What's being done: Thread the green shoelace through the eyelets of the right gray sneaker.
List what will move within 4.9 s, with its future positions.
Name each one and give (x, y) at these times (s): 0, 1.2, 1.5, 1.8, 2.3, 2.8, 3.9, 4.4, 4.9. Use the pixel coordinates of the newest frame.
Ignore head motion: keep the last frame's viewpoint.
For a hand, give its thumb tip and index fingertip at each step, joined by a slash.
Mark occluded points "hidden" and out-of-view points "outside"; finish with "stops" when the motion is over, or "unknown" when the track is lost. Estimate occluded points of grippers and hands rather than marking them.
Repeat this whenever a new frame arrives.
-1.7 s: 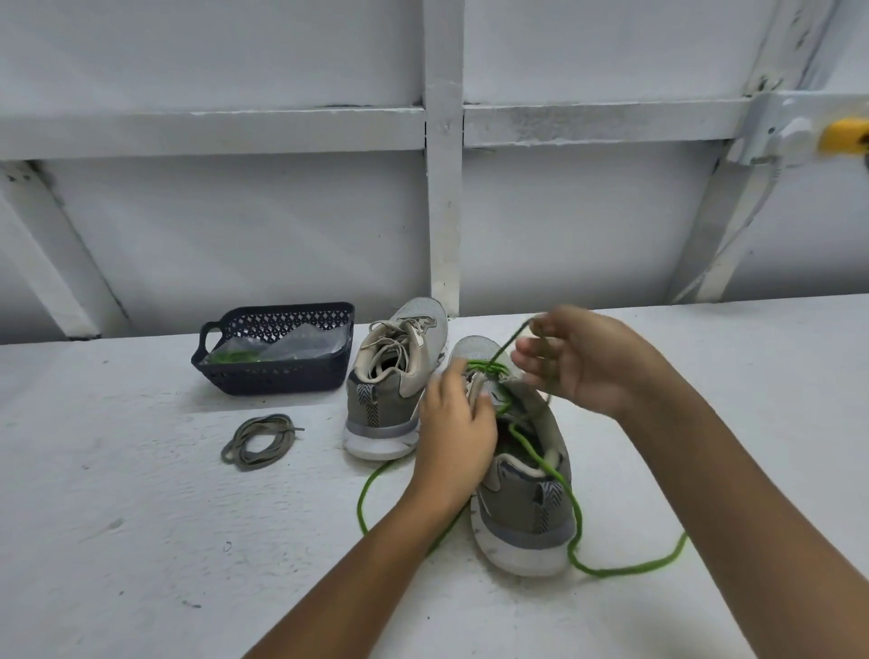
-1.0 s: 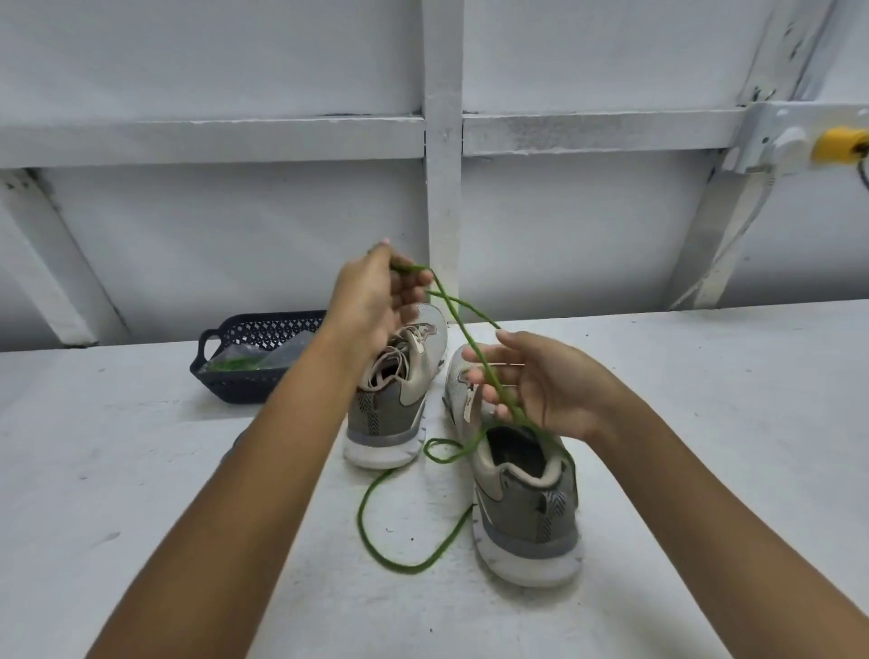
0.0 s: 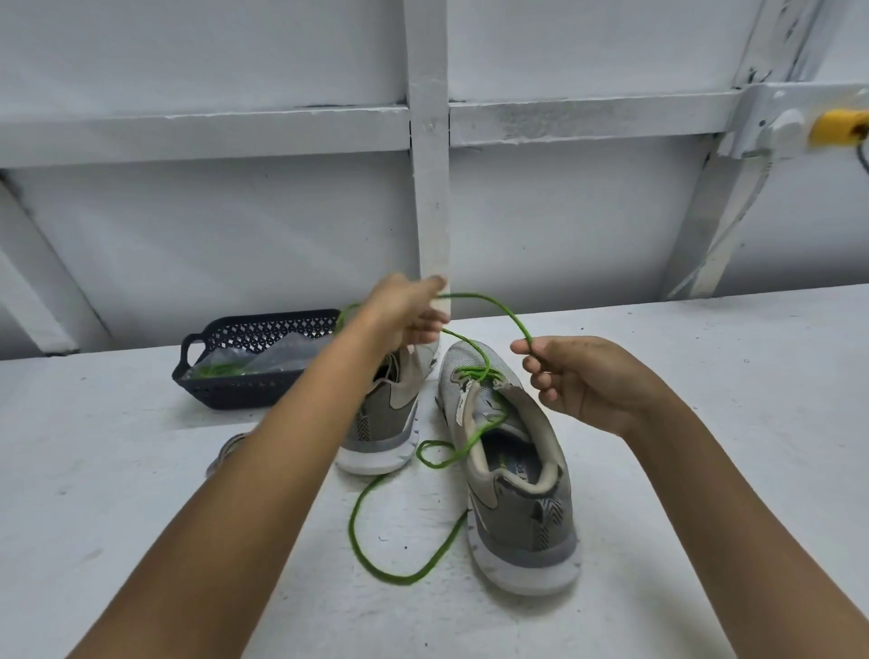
green shoelace: (478, 370) (486, 366) (487, 367) (489, 370) (484, 366) (473, 372) (476, 373) (480, 429) (477, 377)
left hand: (441, 279)/(436, 299) (487, 397)/(495, 390) (490, 394)/(498, 398) (486, 381)/(481, 388) (454, 356)/(465, 365) (389, 311)/(398, 302) (422, 389)/(399, 407) (479, 374)/(475, 377) (458, 371)/(455, 378)
right hand: (527, 347)/(511, 352) (505, 377)/(502, 374) (502, 387)/(500, 386) (503, 379)/(501, 387) (523, 377)/(528, 385) (535, 373)/(532, 387) (519, 363)/(524, 393) (503, 381)/(499, 386) (507, 372)/(512, 385)

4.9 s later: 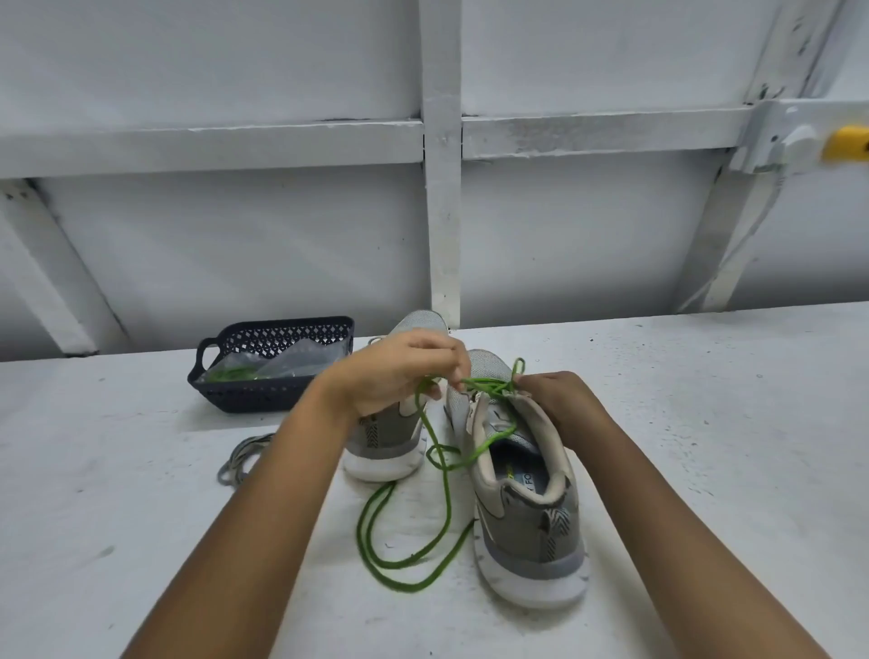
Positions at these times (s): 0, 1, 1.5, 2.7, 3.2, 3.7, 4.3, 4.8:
green shoelace: (486, 386) (487, 439) (491, 435) (488, 417) (480, 390) stops
left hand: (467, 379)/(464, 387) (505, 401)/(501, 407) (496, 407)/(496, 421) (464, 423)/(476, 411) (425, 246)/(468, 234) (447, 292)/(466, 301) (453, 325)/(468, 333) (446, 388)/(463, 395)
right hand: (515, 382)/(520, 395) (528, 383)/(516, 373) (514, 388)/(510, 392) (522, 383)/(510, 384) (504, 298)/(483, 340) (484, 280)/(474, 301) (462, 303)/(455, 315) (520, 270)/(516, 276)

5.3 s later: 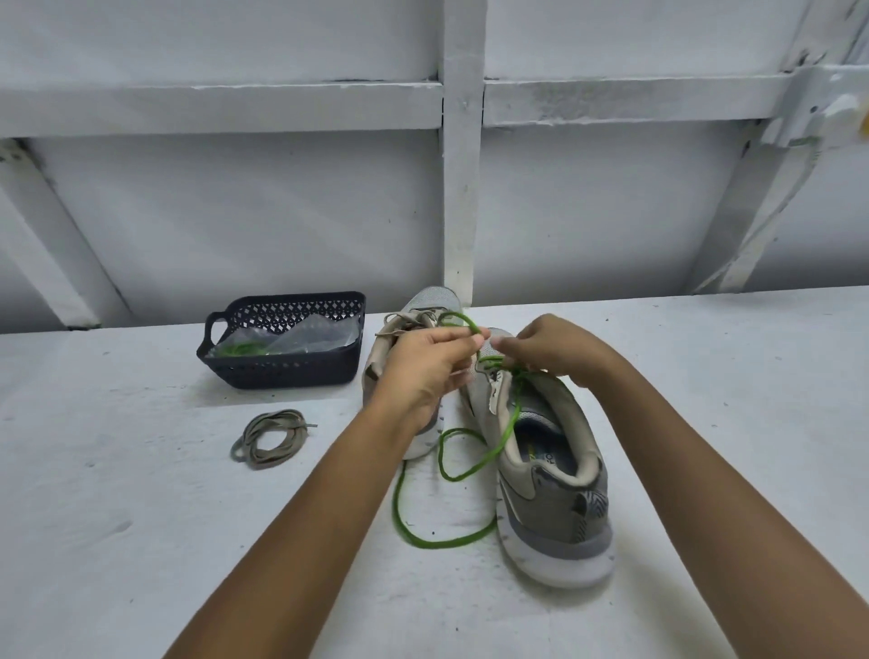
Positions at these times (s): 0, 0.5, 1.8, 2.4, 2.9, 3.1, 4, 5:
left hand: (482, 339)/(491, 334) (485, 353)/(485, 354) (493, 395)/(478, 354) (487, 398)/(479, 358) (488, 396)/(482, 358) (489, 397)/(483, 360) (490, 400)/(486, 357) (495, 400)/(509, 382)
right hand: (489, 341)/(510, 371) (503, 371)/(499, 374) (548, 315)/(541, 321) (559, 373)/(569, 384) (569, 375)/(567, 382) (548, 308)/(541, 318) (470, 323)/(453, 321) (501, 374)/(502, 374)

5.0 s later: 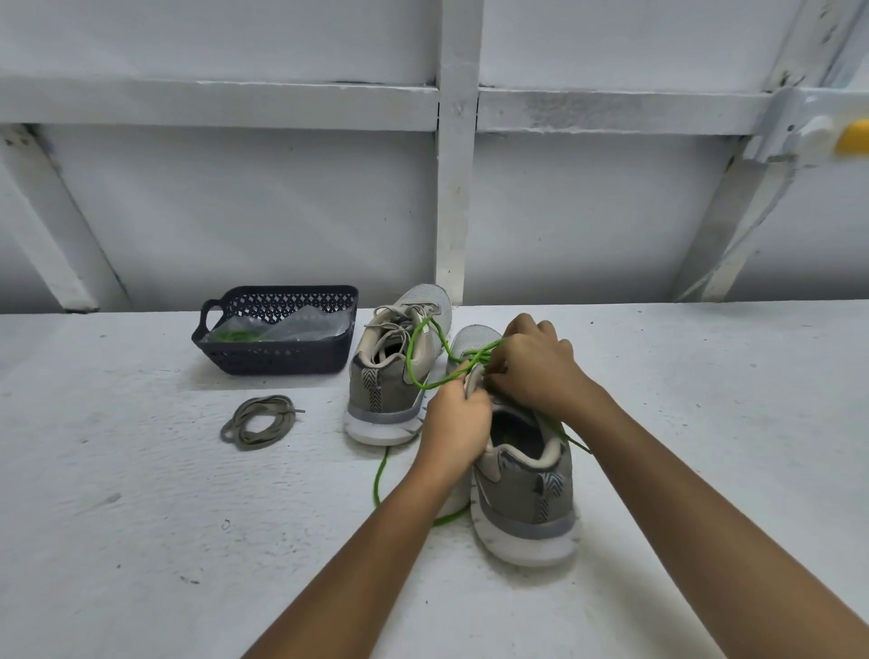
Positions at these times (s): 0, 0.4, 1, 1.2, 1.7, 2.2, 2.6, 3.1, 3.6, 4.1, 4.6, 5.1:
green shoelace: (472, 359) (489, 364) (477, 361) (490, 366) (478, 359) (480, 361) (484, 361) (494, 365) (489, 363) (493, 363) (503, 327) (492, 335)
left hand: (476, 391)/(490, 376) (474, 384)/(472, 353) (474, 389)/(481, 367) (474, 388)/(485, 382) (475, 386)/(460, 337) (477, 385)/(433, 329) (474, 385)/(466, 367) (478, 384)/(470, 351) (476, 382)/(472, 357) (473, 385)/(471, 351) (510, 345)/(507, 338) (427, 248)/(447, 271)
right hand: (483, 368)/(485, 368) (543, 385)/(557, 395) (485, 370)/(485, 371) (525, 373)/(535, 379) (492, 373)/(483, 367) (498, 371)/(505, 366) (506, 365)/(510, 373) (509, 358)/(511, 372) (499, 379)/(510, 375) (508, 399)/(516, 407) (512, 252)/(516, 248) (496, 291)/(474, 312)

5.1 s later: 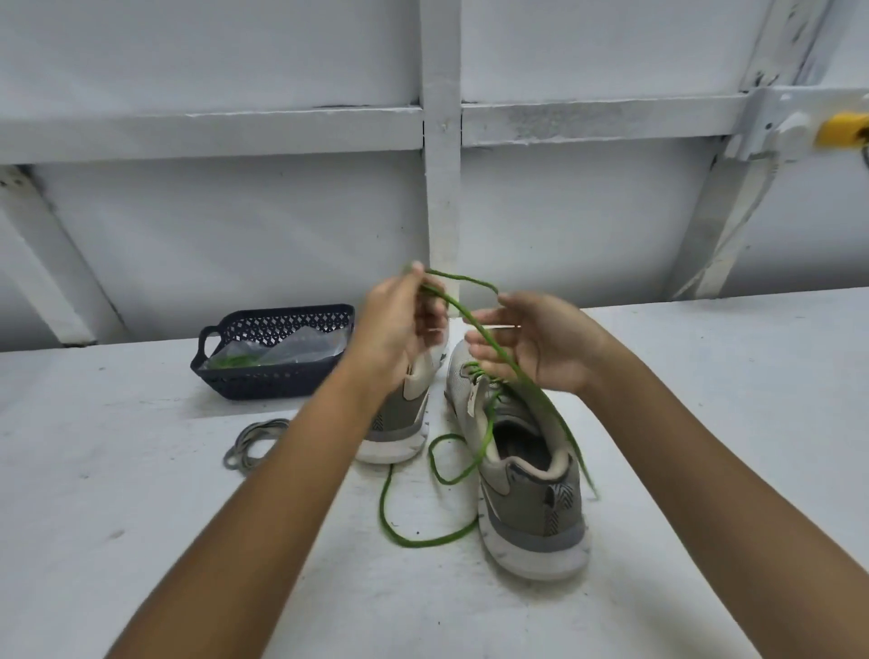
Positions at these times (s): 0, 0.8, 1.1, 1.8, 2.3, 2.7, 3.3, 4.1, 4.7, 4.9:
green shoelace: (489, 347) (484, 366) (499, 370) (486, 361) (484, 361) (485, 362) (495, 364) (486, 367) (502, 346) (505, 336)
left hand: (419, 265)/(440, 287) (419, 270)/(437, 279) (497, 326)/(480, 360) (492, 396)/(496, 381) (485, 397)/(488, 374) (485, 398)/(495, 376) (500, 377)/(503, 399) (410, 327)/(421, 325) (507, 375)/(497, 366) (504, 364)/(500, 381)
right hand: (490, 303)/(470, 325) (501, 347)/(480, 355) (544, 335)/(530, 333) (522, 363)/(522, 356) (505, 365)/(504, 360) (502, 370)/(499, 362) (511, 377)/(504, 379) (521, 377)/(528, 396) (523, 377)/(521, 392) (520, 375)/(513, 366)

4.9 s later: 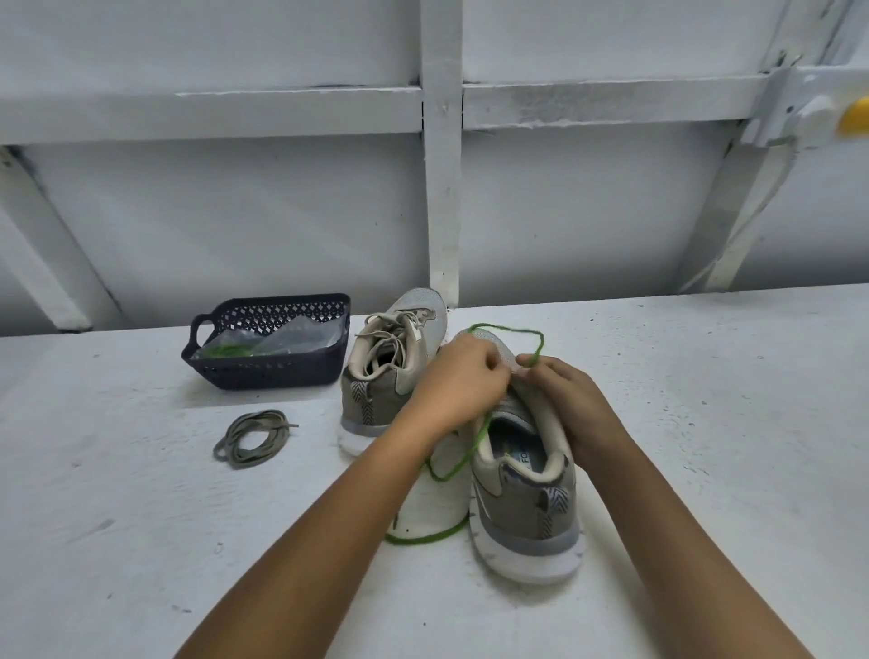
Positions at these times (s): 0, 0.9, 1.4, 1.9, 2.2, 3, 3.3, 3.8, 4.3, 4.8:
green shoelace: (502, 330) (520, 361) (494, 365) (486, 426) (479, 445) (496, 376) (482, 367) stops
left hand: (501, 359)/(496, 376) (513, 368)/(503, 384) (484, 325)/(501, 348) (515, 362)/(497, 369) (518, 368)/(509, 370) (472, 386)/(485, 380) (456, 260)/(488, 252) (465, 252)/(493, 247) (459, 369)/(476, 387) (449, 372)/(467, 391)
right hand: (517, 370)/(510, 361) (516, 371)/(513, 358) (517, 368)/(516, 358) (517, 367)/(513, 355) (521, 367)/(515, 354) (515, 369)/(513, 357) (528, 312)/(518, 339) (487, 358)/(469, 371) (542, 236)/(532, 243) (495, 287)/(489, 298)

